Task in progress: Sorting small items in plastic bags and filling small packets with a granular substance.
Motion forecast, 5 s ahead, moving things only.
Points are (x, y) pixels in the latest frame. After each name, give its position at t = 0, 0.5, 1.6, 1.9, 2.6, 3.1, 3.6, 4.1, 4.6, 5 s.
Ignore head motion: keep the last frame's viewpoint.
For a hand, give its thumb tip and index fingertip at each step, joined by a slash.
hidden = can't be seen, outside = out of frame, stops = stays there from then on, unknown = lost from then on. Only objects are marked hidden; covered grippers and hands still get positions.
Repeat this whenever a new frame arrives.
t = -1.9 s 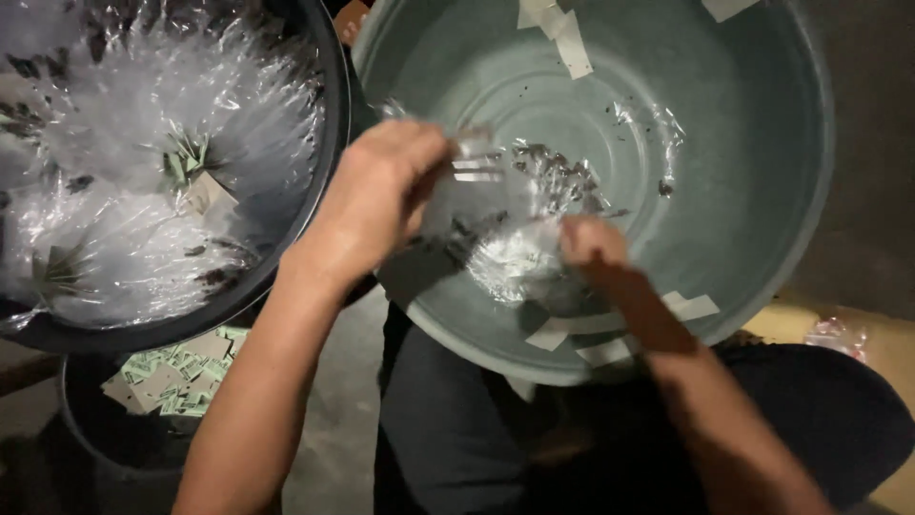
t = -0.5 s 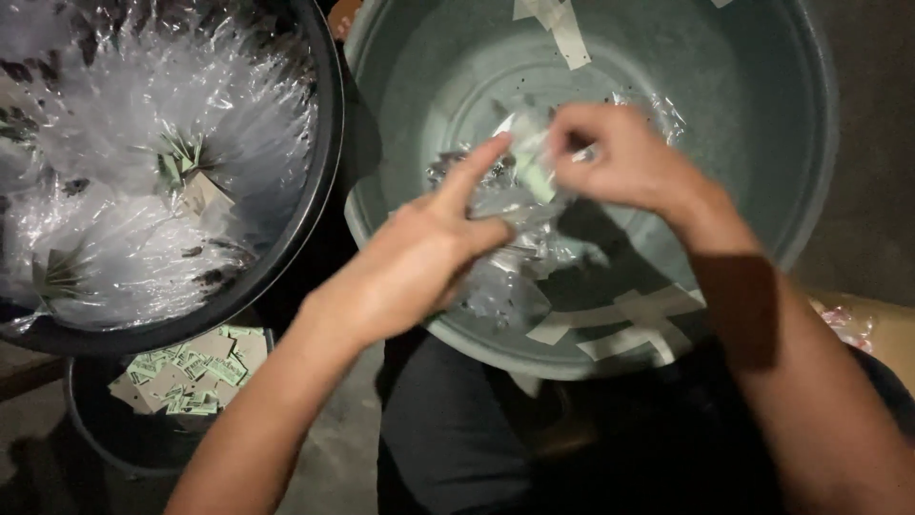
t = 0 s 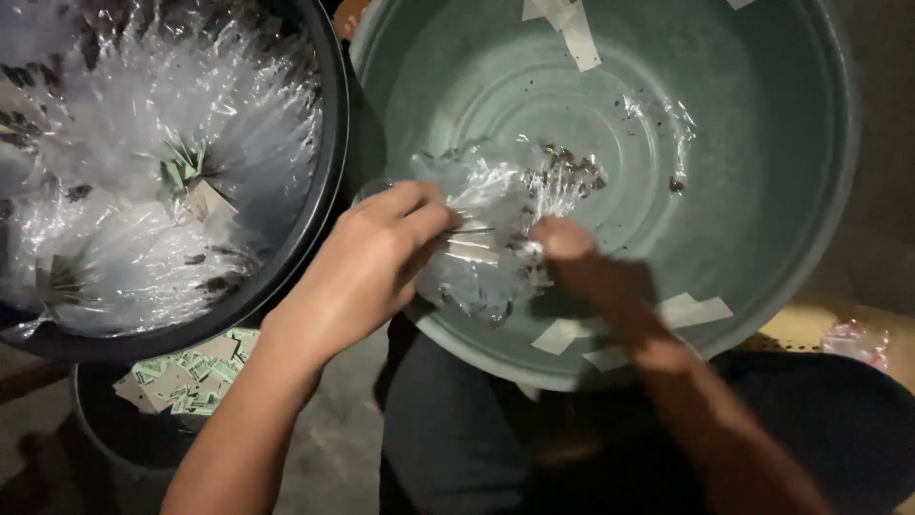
bundle of filled clear packets with labels: (469, 229) (501, 260) (422, 199) (458, 216) (536, 226) (531, 305) (646, 279) (720, 62) (510, 78) (529, 30)
left hand: (433, 241)/(451, 229) (435, 290)/(493, 244) (338, 208)/(358, 126) (385, 248)/(428, 169) (526, 309)/(540, 295) (550, 407)/(562, 385) (520, 353)/(507, 284) (424, 285)/(368, 245) (431, 268)/(386, 232) (412, 259)/(354, 232)
right hand: (537, 247)/(535, 231) (571, 157)/(569, 159) (576, 213)/(574, 209) (648, 133)/(652, 138) (542, 334)/(561, 225) (572, 365)/(585, 306) (711, 309)/(755, 244) outside (468, 136)/(441, 87) (569, 57)/(567, 34)

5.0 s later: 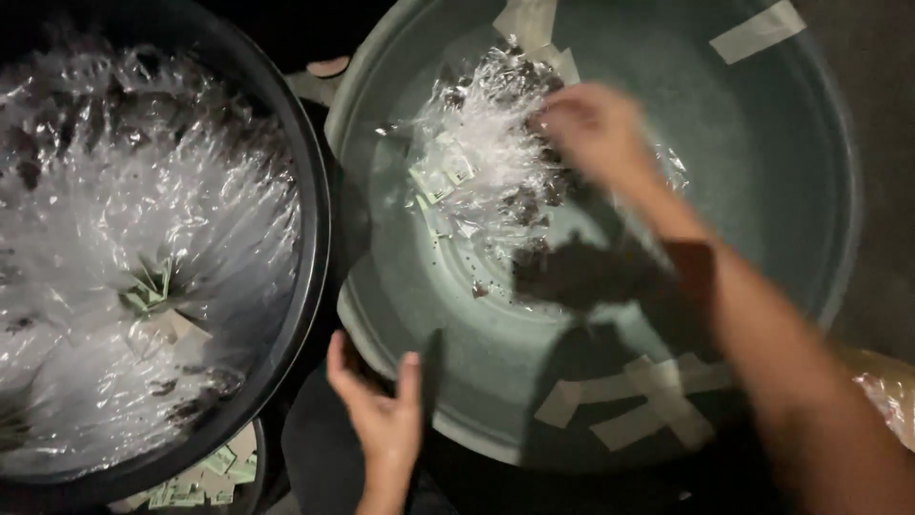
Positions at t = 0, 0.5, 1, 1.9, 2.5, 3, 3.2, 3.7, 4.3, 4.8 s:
large green taped basin: (589, 217) (592, 202) (618, 172) (604, 165) (604, 165) (604, 165) (604, 165) (599, 159) (374, 394) (374, 394)
small black basin of green labels: (193, 479) (193, 479) (193, 479) (193, 479) (193, 479) (193, 479) (193, 479) (193, 479) (159, 458) outside
left hand: (406, 362)/(341, 336) (372, 347)/(365, 334) (403, 279)/(395, 271) (391, 316)/(375, 297) (432, 358)/(415, 342) (434, 357)/(422, 341) (441, 355)/(433, 340) (309, 471)/(291, 456) (215, 506)/(218, 513) outside
right hand: (555, 131)/(551, 108) (619, 225)/(611, 218) (587, 277)/(590, 273) outside (862, 476)/(860, 465) (886, 463)/(874, 456) outside (572, 298)/(566, 262) (573, 261)/(578, 237) (300, 494)/(293, 444)

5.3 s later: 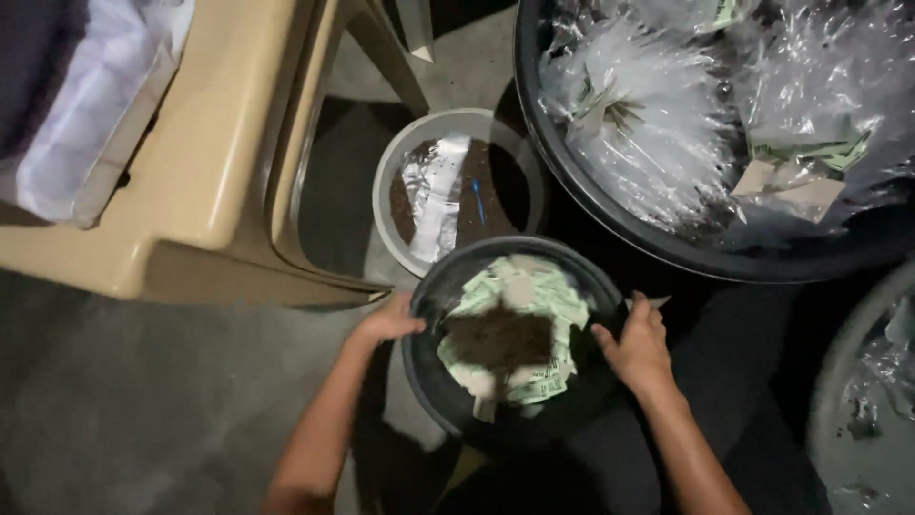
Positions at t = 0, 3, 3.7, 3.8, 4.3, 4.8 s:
small black basin of green labels: (515, 340) (471, 215) (475, 225) stops
beige basin of brown granules: (457, 192) outside outside stops
small blue plastic spoon: (479, 200) hidden (649, 469) (648, 476) outside outside
left hand: (432, 321)/(433, 305) (518, 303)/(503, 279) (658, 470)/(714, 429) (660, 452)/(714, 416) outside outside
right hand: (596, 324)/(638, 294) outside outside outside outside outside

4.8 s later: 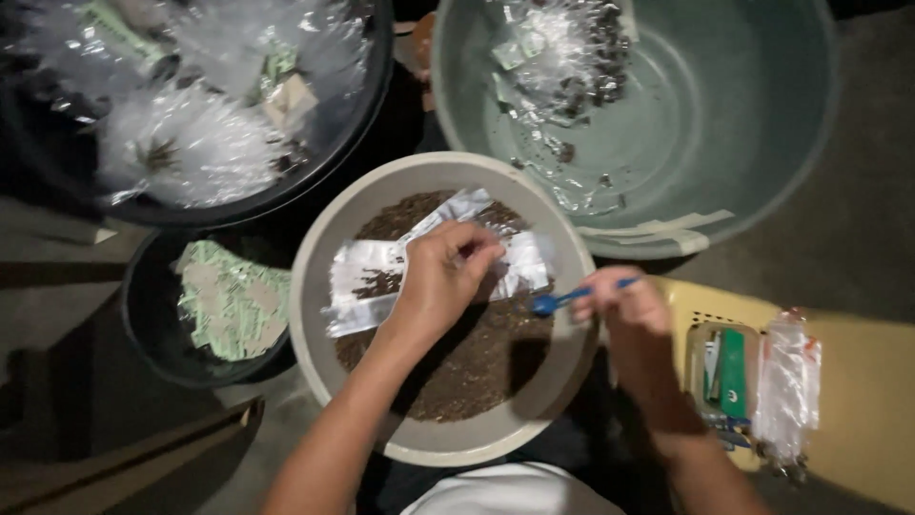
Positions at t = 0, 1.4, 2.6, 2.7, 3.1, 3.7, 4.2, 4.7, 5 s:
small blue plastic spoon: (579, 295) (573, 254) hidden hidden (521, 396) (537, 298) (525, 309) (578, 301) (656, 198)
narrow clear plastic packet: (493, 265) (473, 353) (487, 296) (530, 313) (476, 324) (490, 302) (485, 300) (465, 241) (609, 197)
narrow clear plastic packet: hidden hidden hidden hidden hidden hidden hidden (434, 300) (456, 291)
left hand: (501, 251)/(496, 246) (496, 323)/(474, 297) (547, 317)/(524, 257) (552, 316)/(541, 291) (471, 261)/(479, 256) (497, 304)/(490, 285) (455, 263)/(465, 264) (386, 179)/(396, 191) (469, 309)/(468, 302)
right hand: (595, 286)/(583, 288) (569, 253)/(542, 254) (498, 313)/(497, 286) (552, 272)/(554, 264) (490, 364)/(489, 366) (506, 299)/(507, 287) (495, 305)/(494, 299) (549, 297)/(552, 303) (635, 185)/(641, 187)

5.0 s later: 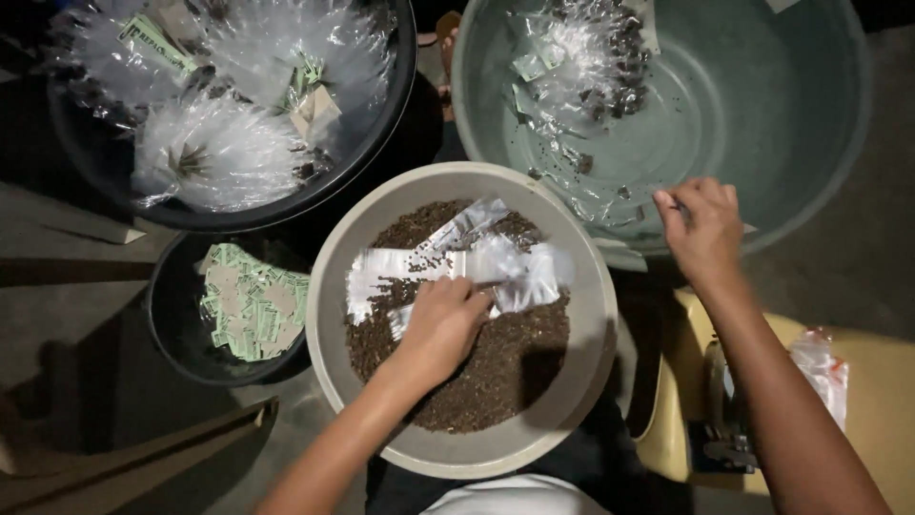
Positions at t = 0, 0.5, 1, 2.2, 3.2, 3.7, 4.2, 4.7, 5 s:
small blue plastic spoon: (678, 209) (645, 187) (540, 313) (536, 313) (519, 400) (554, 286) (592, 281) (566, 337) (669, 209)
narrow clear plastic packet: (629, 207) (597, 214) (597, 214) (597, 214) (597, 214) (597, 214) (597, 214) (597, 214) hidden
narrow clear plastic packet: (472, 298) (498, 259) (505, 278) (475, 365) (476, 362) (518, 321) (537, 313) (468, 291) (620, 222)
left hand: (484, 317)/(483, 310) (482, 272)/(464, 266) (484, 278)/(485, 270) (524, 397)/(493, 361) (459, 289)/(470, 272) (506, 324)/(519, 302) (527, 318)/(517, 296) (414, 223)/(418, 231) (551, 342)/(548, 337)
right hand: (655, 195)/(662, 198) (625, 193)/(646, 174) (557, 286)/(546, 249) (533, 296)/(530, 316) (492, 402)/(479, 385) (528, 304)/(520, 302) (550, 292)/(549, 290) (534, 329)/(534, 333) (655, 208)/(666, 206)

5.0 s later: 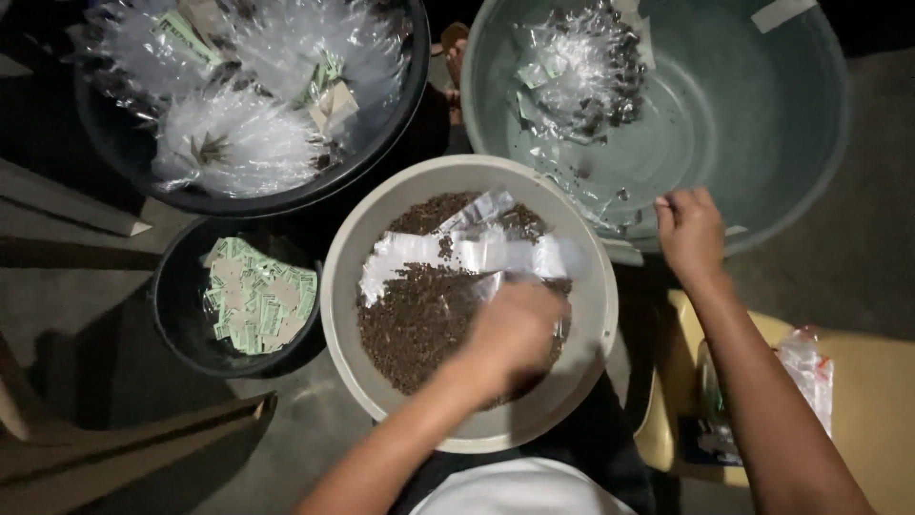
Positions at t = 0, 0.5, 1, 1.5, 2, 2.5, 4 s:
small blue plastic spoon: (668, 205) (553, 284) (537, 296) (507, 304) (561, 280) hidden (573, 283)
narrow clear plastic packet: (493, 289) (541, 261) (499, 278) (453, 314) (516, 307) (531, 286) (538, 305)
left hand: (557, 319)/(554, 316) (548, 274)/(552, 261) (517, 285)/(526, 272) (462, 313)/(407, 309) (544, 317)/(515, 292) (547, 302)/(534, 286) (540, 316)/(539, 299)
right hand: (655, 203)/(665, 202) (562, 269)/(547, 245) (512, 305)/(518, 318) (498, 294)/(502, 312) (570, 263)/(549, 268) (560, 275)/(550, 258) (546, 289)/(540, 276)

